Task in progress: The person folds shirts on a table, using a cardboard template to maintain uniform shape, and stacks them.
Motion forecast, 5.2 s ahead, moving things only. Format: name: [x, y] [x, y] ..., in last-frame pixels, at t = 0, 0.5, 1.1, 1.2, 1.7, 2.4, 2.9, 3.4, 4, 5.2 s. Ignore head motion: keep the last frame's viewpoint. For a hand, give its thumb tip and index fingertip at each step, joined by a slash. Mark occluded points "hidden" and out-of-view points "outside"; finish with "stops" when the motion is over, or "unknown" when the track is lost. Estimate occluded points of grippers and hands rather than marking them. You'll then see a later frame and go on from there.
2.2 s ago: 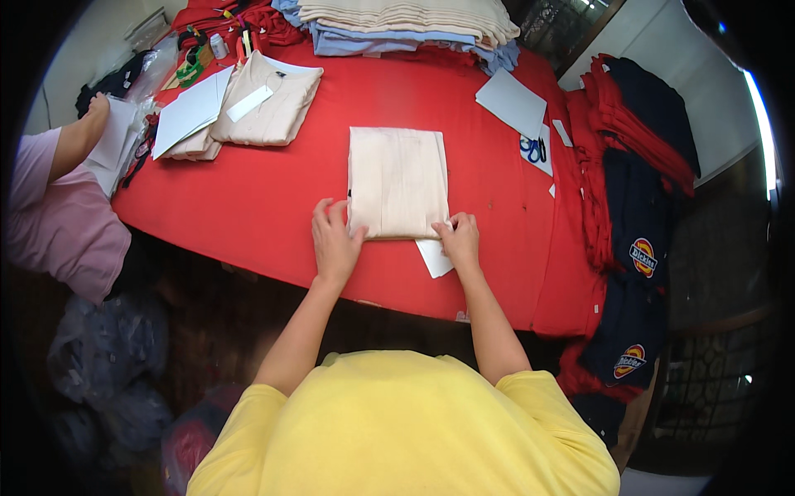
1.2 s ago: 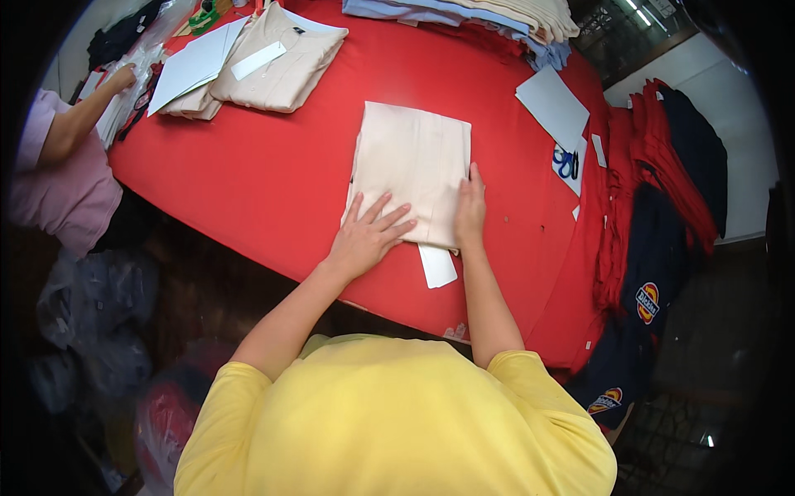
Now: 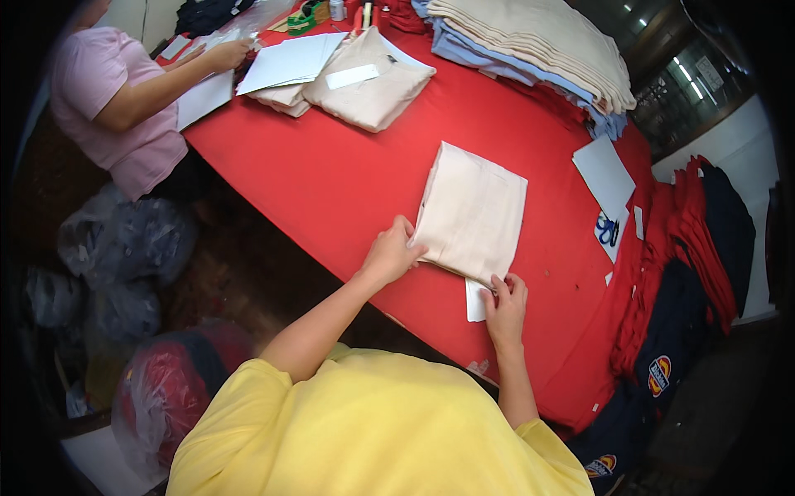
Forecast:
folded cream shirt with hang tag: [470, 213] [514, 215] [448, 241] [450, 240] [450, 235] [448, 238] [394, 131] [427, 189] stops
folded cream shirt with hang tag: [370, 79] [370, 79] [370, 79] [370, 79] [370, 79] [370, 79] [370, 79] [373, 90] [371, 84] [370, 97]
left hand: [423, 245]/[408, 232] [466, 182]/[475, 172] [430, 165]/[430, 167] [431, 166]/[433, 166] [426, 170]/[437, 161] [422, 173]/[428, 167] [352, 78]/[360, 74] [355, 87]/[349, 75] [369, 86]/[363, 72] [367, 35]/[371, 36]
right hand: [486, 292]/[497, 280] [556, 263]/[557, 254] [506, 200]/[508, 198] [501, 204]/[513, 201] [469, 240]/[482, 227] [509, 210]/[512, 205] [455, 116]/[445, 113] [495, 178]/[488, 174] stops

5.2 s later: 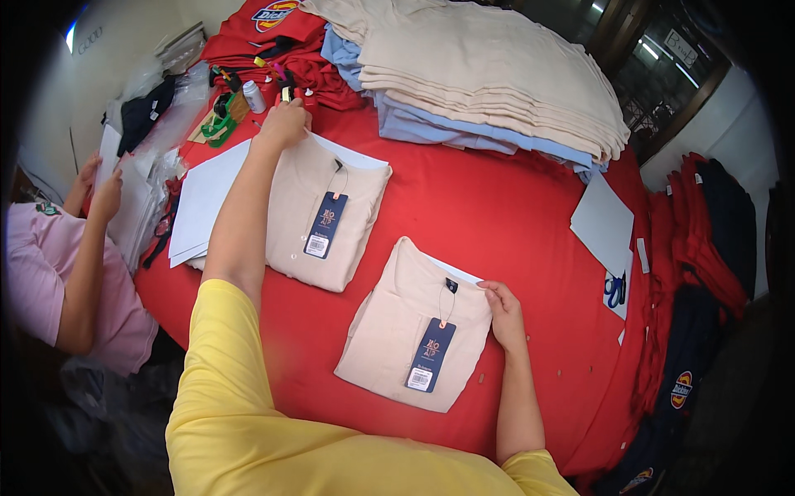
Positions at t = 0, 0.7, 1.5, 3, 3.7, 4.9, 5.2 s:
folded cream shirt with hang tag: [416, 326] [420, 327] [380, 281] [323, 224] stops
folded cream shirt with hang tag: [325, 211] [328, 221] [289, 202] hidden hidden hidden hidden
cream button shirt: [484, 58] [484, 58] [484, 58] [484, 58] [554, 337] outside [560, 478]
left hand: [300, 132]/[305, 131] [342, 169]/[336, 165] [352, 232]/[337, 208] [325, 250]/[327, 223] [373, 321]/[379, 309] [228, 469]/[233, 467] [340, 329]/[330, 202]
right hand: [490, 291]/[481, 286] [487, 296]/[483, 278] [460, 274]/[460, 236] [580, 115]/[583, 103] [529, 473]/[527, 467] unknown

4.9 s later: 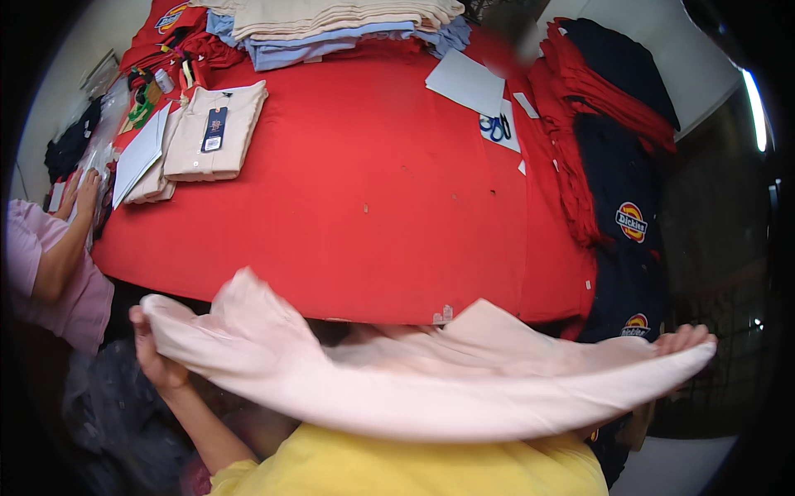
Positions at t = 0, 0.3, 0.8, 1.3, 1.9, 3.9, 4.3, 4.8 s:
cream button shirt: [416, 384] [425, 211] [397, 204] [382, 205] [392, 215] [389, 216] [377, 212] [377, 212]
black thread snips: [506, 126] [506, 126] [506, 126] [506, 126] [506, 126] [506, 126] [504, 127] [483, 136]
left hand: [142, 321]/[142, 308] [189, 81]/[187, 33] [285, 88]/[287, 70] [272, 193]/[272, 174] [253, 255]/[247, 263] [305, 241]/[291, 208] [306, 240]/[289, 209] [298, 220]/[290, 202]
right hand: [697, 357]/[685, 357] [647, 169]/[649, 164] [522, 132]/[528, 130] [502, 202]/[506, 187] [528, 303]/[549, 299] [489, 166]/[486, 162] [508, 132]/[510, 129] [483, 129]/[481, 120]

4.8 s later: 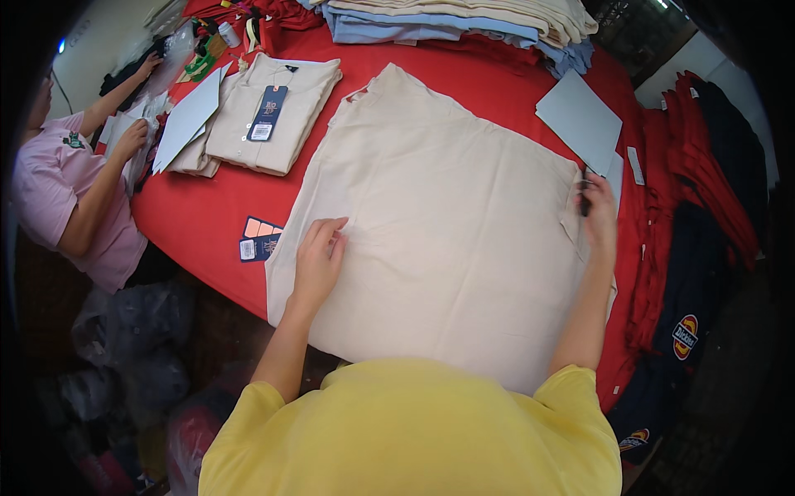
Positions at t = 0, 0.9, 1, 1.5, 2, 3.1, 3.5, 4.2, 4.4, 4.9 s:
cream button shirt: [441, 236] [441, 236] [441, 236] [441, 236] [441, 236] [441, 236] [454, 249] [445, 238] stops
black thread snips: [584, 198] [383, 201] [377, 208] [390, 193] [383, 189] [616, 200] [608, 197] [608, 197] [609, 194] [616, 187]
left hand: [348, 245]/[343, 222] [339, 198]/[338, 197] [345, 199]/[343, 198] [339, 192]/[339, 188] [348, 184]/[348, 190] [317, 216]/[313, 194] stops
right hand: [587, 188]/[587, 174] [375, 212]/[380, 199] [372, 217]/[377, 203] [382, 201]/[388, 188] [380, 198]/[385, 182] [611, 196]/[619, 196] [625, 251]/[621, 243] [594, 196]/[611, 205] [593, 193]/[616, 207] [598, 193]/[626, 195]

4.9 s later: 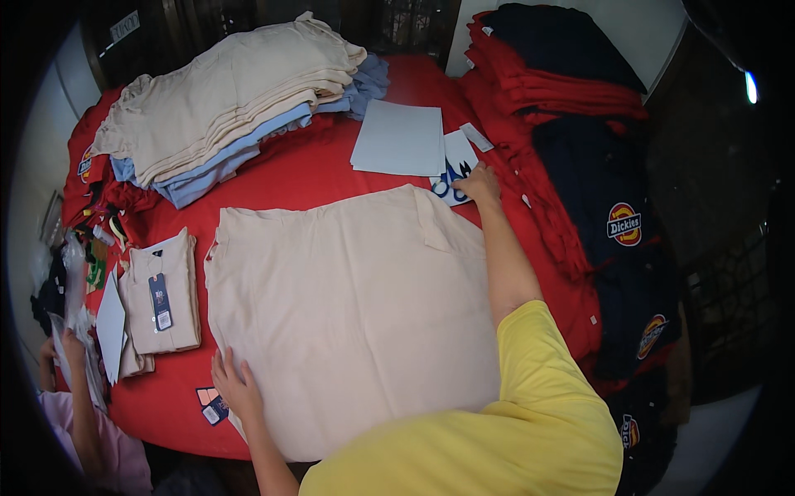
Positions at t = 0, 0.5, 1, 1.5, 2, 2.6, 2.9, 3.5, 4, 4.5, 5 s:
cream button shirt: [360, 316] [360, 316] [360, 316] [360, 316] [360, 316] [360, 316] [360, 316] [337, 320] [328, 330] [323, 331] [322, 325]
black thread snips: [463, 171] [471, 177] [479, 185] stops
cardboard template sheet: [400, 138] [400, 138] [396, 142] [406, 131] [282, 362] [283, 359] stops
left hand: [242, 366]/[226, 350] [241, 369]/[226, 352] [243, 370]/[227, 354] [247, 362]/[231, 349] [236, 398]/[225, 391] [235, 413]/[224, 407] [287, 378]/[244, 365] [298, 383]/[251, 365] [298, 381]/[254, 363] [295, 383]/[246, 369] [295, 385]/[247, 371]
right hand: [453, 187]/[481, 168] [455, 187]/[477, 170] [395, 181]/[391, 166] [428, 153]/[428, 154] [334, 334]/[335, 330] [338, 346]/[342, 340] [342, 343]/[348, 341] [218, 304]/[217, 303] [222, 311]/[218, 307] [234, 297]/[229, 293] [208, 220]/[207, 209]

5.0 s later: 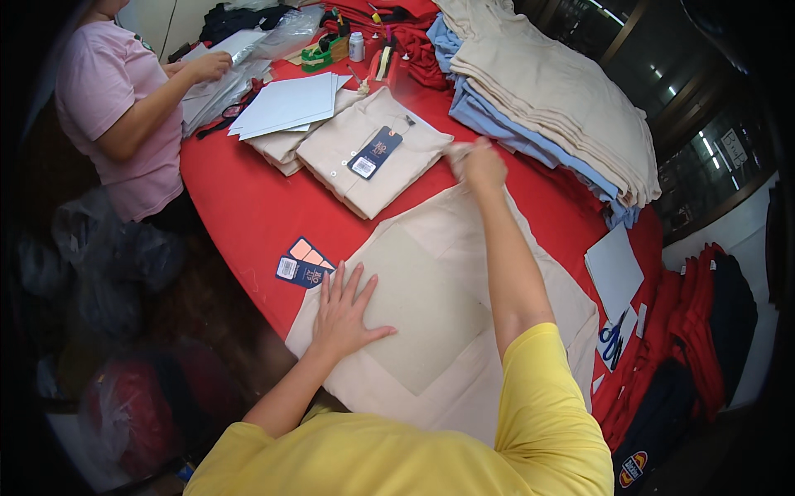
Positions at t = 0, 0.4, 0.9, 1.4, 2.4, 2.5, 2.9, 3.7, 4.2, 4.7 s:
cream button shirt: [453, 316] [455, 312] [455, 312] [455, 312] [452, 359] [457, 366] [460, 385] [453, 385] [458, 392] [447, 391]
cardboard template sheet: [414, 309] [411, 310] [402, 304] [407, 305] [371, 259] stops
left hand: [393, 331]/[373, 278] [393, 328]/[375, 280] [319, 307]/[317, 290] [371, 315]/[368, 283] [379, 318]/[363, 271] [382, 315]/[368, 267] [387, 319]/[381, 304] [357, 324]/[372, 297] [356, 319]/[353, 302] [356, 318]/[358, 305]
right hand: [473, 155]/[480, 148] [405, 238]/[415, 228] [405, 228]/[406, 221] [402, 234]/[401, 223] [375, 301]/[387, 269] [376, 318]/[385, 289] [548, 391]/[554, 380] [579, 422]/[586, 418] [546, 435]/[560, 435] [408, 386]/[427, 365]

